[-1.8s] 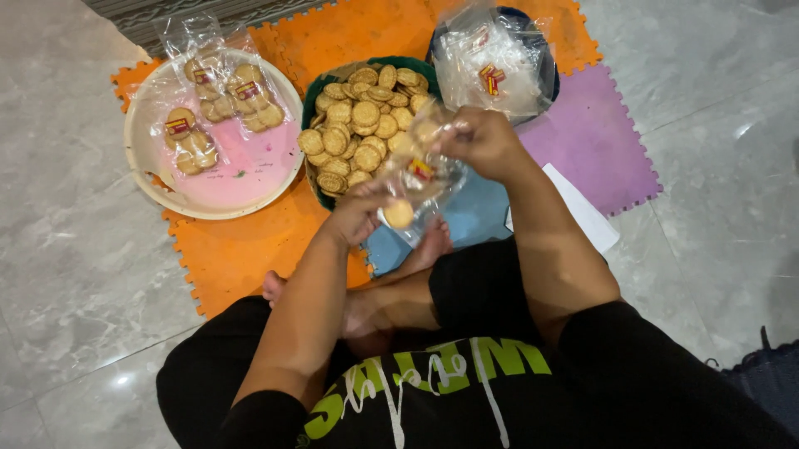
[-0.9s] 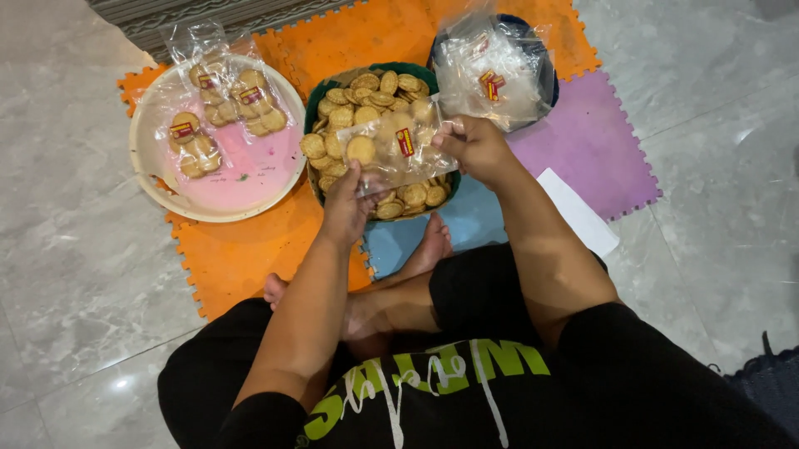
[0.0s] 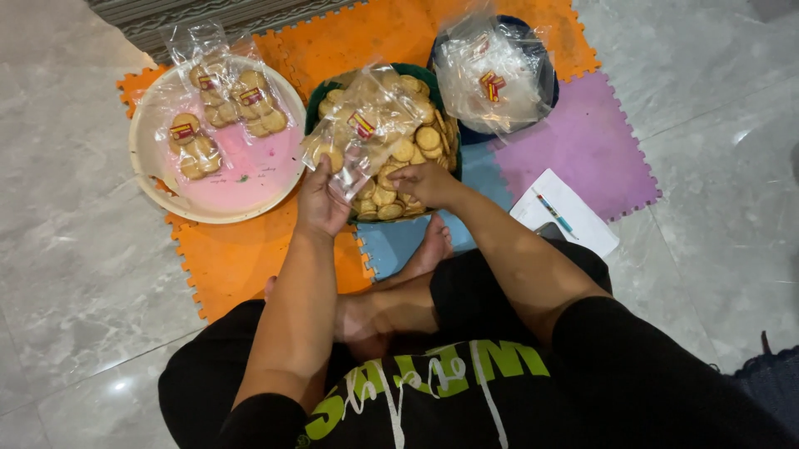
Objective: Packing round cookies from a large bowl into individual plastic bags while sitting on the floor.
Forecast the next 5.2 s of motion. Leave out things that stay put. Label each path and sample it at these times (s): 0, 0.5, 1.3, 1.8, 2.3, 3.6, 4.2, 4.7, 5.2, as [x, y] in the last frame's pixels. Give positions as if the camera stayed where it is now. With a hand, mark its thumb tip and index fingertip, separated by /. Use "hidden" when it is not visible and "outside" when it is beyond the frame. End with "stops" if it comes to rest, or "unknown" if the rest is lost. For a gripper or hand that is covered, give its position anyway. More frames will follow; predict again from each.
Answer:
clear plastic cookie bag with red and yellow label: [363, 128] [370, 137] [375, 146] [381, 155] [383, 167] [386, 156] [399, 154] [387, 153] [397, 165]
round golden cookie: hidden hidden [442, 112] [431, 129] [404, 171] [396, 154] [409, 157] [394, 155] [401, 170]
left hand: [322, 156]/[329, 150] [329, 161]/[333, 158] [328, 160]/[333, 159] [335, 164]/[336, 161] [342, 162]/[343, 156] [358, 172]/[348, 159] [372, 183]/[369, 166] [365, 180]/[362, 169] [372, 184]/[370, 166]
right hand: [397, 184]/[393, 177] [397, 187]/[393, 173] [448, 117]/[461, 103] [437, 128]/[445, 111] [408, 166]/[401, 146] [407, 169]/[407, 149] [432, 156]/[436, 144] [431, 167]/[430, 141] [426, 188]/[415, 162]

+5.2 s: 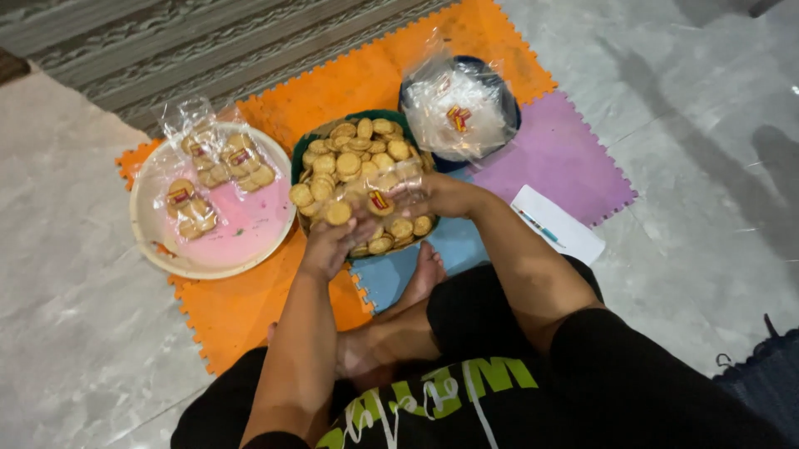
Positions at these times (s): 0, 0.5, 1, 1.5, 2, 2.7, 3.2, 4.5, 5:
round golden cookie: [380, 203] [377, 203] [366, 214] [361, 217] [373, 214] [367, 215] [364, 211] [375, 217] [368, 222]
left hand: [355, 220]/[352, 204] [344, 218]/[342, 210] [341, 212]/[344, 213] [339, 209]/[346, 212] [352, 219]/[348, 208] [343, 215]/[345, 210] [341, 208]/[342, 214] [353, 224]/[347, 207] [343, 220]/[349, 218]
right hand: [404, 217]/[391, 194] [395, 209]/[388, 192] [407, 215]/[379, 184] [401, 218]/[374, 193] [413, 207]/[389, 189] [406, 209]/[394, 203] [407, 213]/[394, 202] [415, 214]/[396, 196] [409, 223]/[395, 207]

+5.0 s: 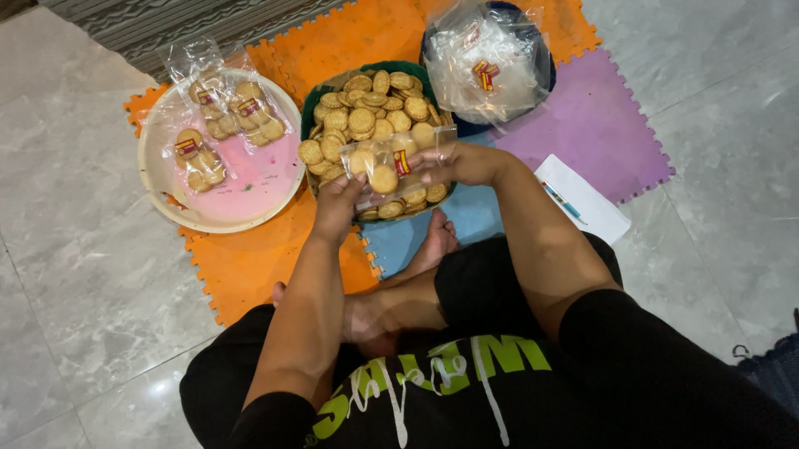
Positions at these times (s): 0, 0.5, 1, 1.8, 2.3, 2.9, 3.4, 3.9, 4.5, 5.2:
clear plastic cookie bag with red and yellow label: [398, 165] [401, 201] [408, 191] [336, 128] [342, 129] [348, 137] [349, 141] [351, 139] [360, 145] [367, 152]
round golden cookie: [383, 180] [408, 226] [412, 228] [320, 172] [326, 174] [331, 179] [331, 182] [330, 181] [337, 184] [341, 185]
round golden cookie: hidden hidden hidden hidden hidden hidden hidden [418, 125] [430, 111] [425, 114]
left hand: [358, 175]/[364, 174] [409, 222]/[405, 208] [405, 223]/[406, 213] [300, 155]/[306, 158] [303, 161]/[312, 159] [313, 163]/[319, 162] [316, 165]/[318, 166] [320, 169]/[318, 167] [330, 173]/[321, 163] [336, 174]/[325, 160]
right hand: [427, 183]/[412, 165] [417, 211]/[426, 194] [414, 183]/[421, 171] [406, 162]/[406, 160] [404, 221]/[408, 226] [388, 213]/[393, 195] [389, 213]/[388, 202] [426, 127]/[430, 112] [439, 109]/[440, 98] [427, 120]/[435, 98]

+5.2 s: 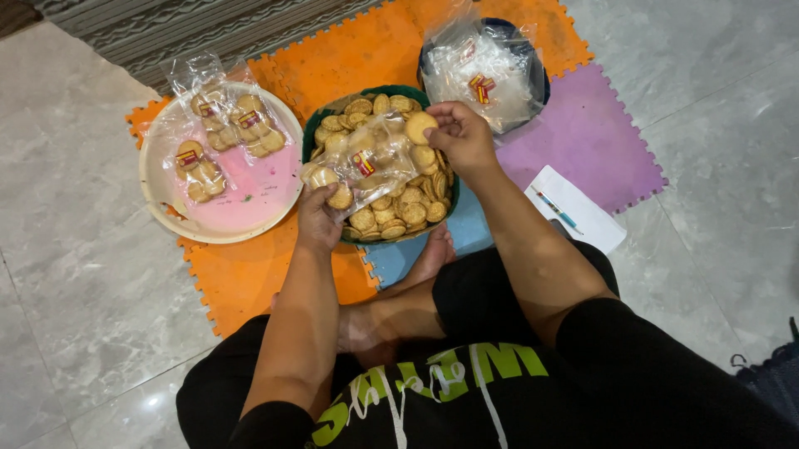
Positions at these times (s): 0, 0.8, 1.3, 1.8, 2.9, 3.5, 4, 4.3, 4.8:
clear plastic cookie bag with red and yellow label: [365, 163] [374, 175] [379, 174] [382, 179] [393, 188] [392, 197] [387, 199] [383, 197] [371, 183]
round golden cookie: [340, 196] [356, 202] [359, 205] [362, 208] [378, 212] [376, 223] [368, 220] [363, 221] [350, 213]
round golden cookie: [421, 127] [377, 180] [374, 182] [372, 181] [384, 186] [378, 196] [375, 193] [371, 194] [353, 185]
left hand: [335, 186]/[324, 171] [353, 191]/[346, 177] [355, 184]/[355, 178] [370, 192]/[361, 183] [381, 192]/[375, 189] [375, 198]/[377, 202] [375, 210]/[363, 199] [376, 210]/[362, 197] [358, 200]/[346, 193]
right hand: [423, 133]/[431, 112] [396, 183]/[390, 161] [407, 180]/[399, 170] [409, 190]/[394, 175] [395, 192]/[403, 179] [400, 206]/[399, 189] [410, 201]/[403, 194] [401, 201]/[394, 190] [421, 161]/[415, 160]

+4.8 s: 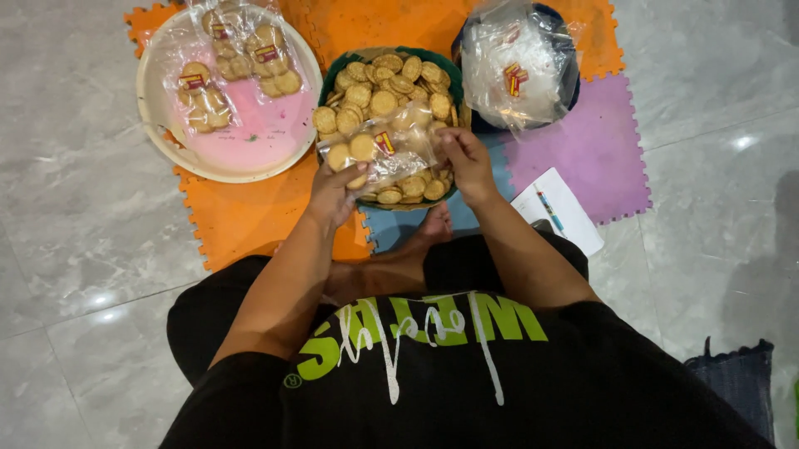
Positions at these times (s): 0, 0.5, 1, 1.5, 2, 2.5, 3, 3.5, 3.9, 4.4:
clear plastic cookie bag with red and yellow label: [383, 150] [375, 145] [377, 147] [379, 149] [383, 154] [387, 157] [392, 167] stops
round golden cookie: [363, 147] [356, 144] [358, 147] [359, 147] [364, 150] [368, 151] [377, 159] stops
round golden cookie: hidden hidden hidden [442, 148] [446, 134] [424, 153] [410, 176] [403, 178] [395, 178] [386, 180]
left hand: [366, 165]/[353, 153] [358, 164]/[345, 152] [360, 165]/[346, 153] [359, 167]/[346, 155] [362, 169]/[352, 157] [367, 170]/[354, 156] [376, 176]/[363, 160] [378, 177]/[366, 161] [376, 176]/[364, 161] [365, 167]/[361, 159]
right hand: [442, 139]/[436, 136] [426, 175]/[426, 164] [417, 195]/[415, 173] [439, 155]/[445, 140] [453, 133]/[461, 124] [436, 145]/[435, 138] [415, 172]/[412, 154] [411, 182]/[409, 160] [411, 182]/[409, 165] [412, 178]/[408, 172]

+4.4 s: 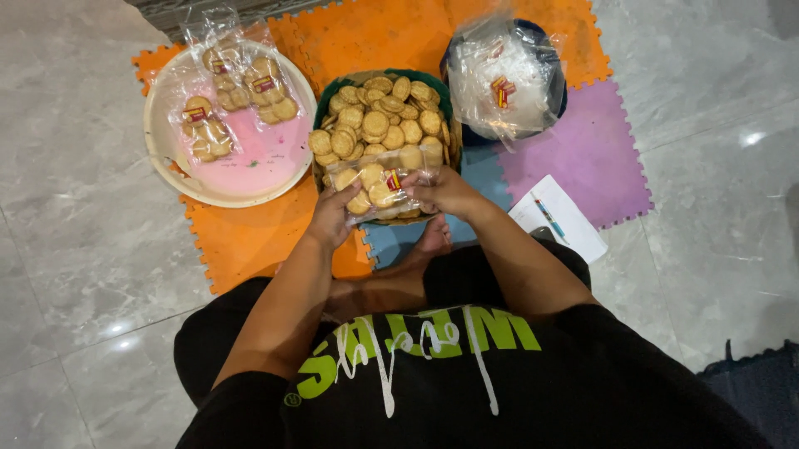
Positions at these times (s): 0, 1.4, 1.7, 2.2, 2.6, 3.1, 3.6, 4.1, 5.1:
clear plastic cookie bag with red and yellow label: [387, 182] [379, 184] [378, 182] [341, 147] [342, 150] [350, 156] [359, 163] [363, 168] [366, 175]
round golden cookie: [357, 202] [355, 207] [352, 205] [320, 191] [322, 192] [327, 195] [331, 198] [333, 200] [337, 201]
round golden cookie: [372, 176] [367, 177] [365, 175] [317, 156] [318, 157] [326, 161] [335, 164] [340, 167] [347, 170]
round golden cookie: [383, 195] [376, 199] [373, 196] [332, 173] [335, 174] [342, 179] [348, 184] [351, 187] [357, 192]
round golden cookie: hidden hidden hidden hidden hidden hidden [430, 126] [411, 149] [397, 172]
left hand: [362, 183]/[358, 176] [367, 190]/[362, 180] [363, 188]/[358, 176] [313, 164]/[314, 160] [316, 168]/[315, 163] [322, 171]/[322, 164] [331, 176]/[324, 166] [339, 178]/[331, 168] [346, 183]/[338, 171]
right hand: [408, 191]/[404, 185] [415, 204]/[397, 191] [410, 198]/[398, 183] [446, 139]/[445, 128] [411, 166]/[407, 141] [407, 167]/[410, 157] [436, 134]/[437, 125] [420, 146]/[422, 128] [414, 164]/[408, 159]

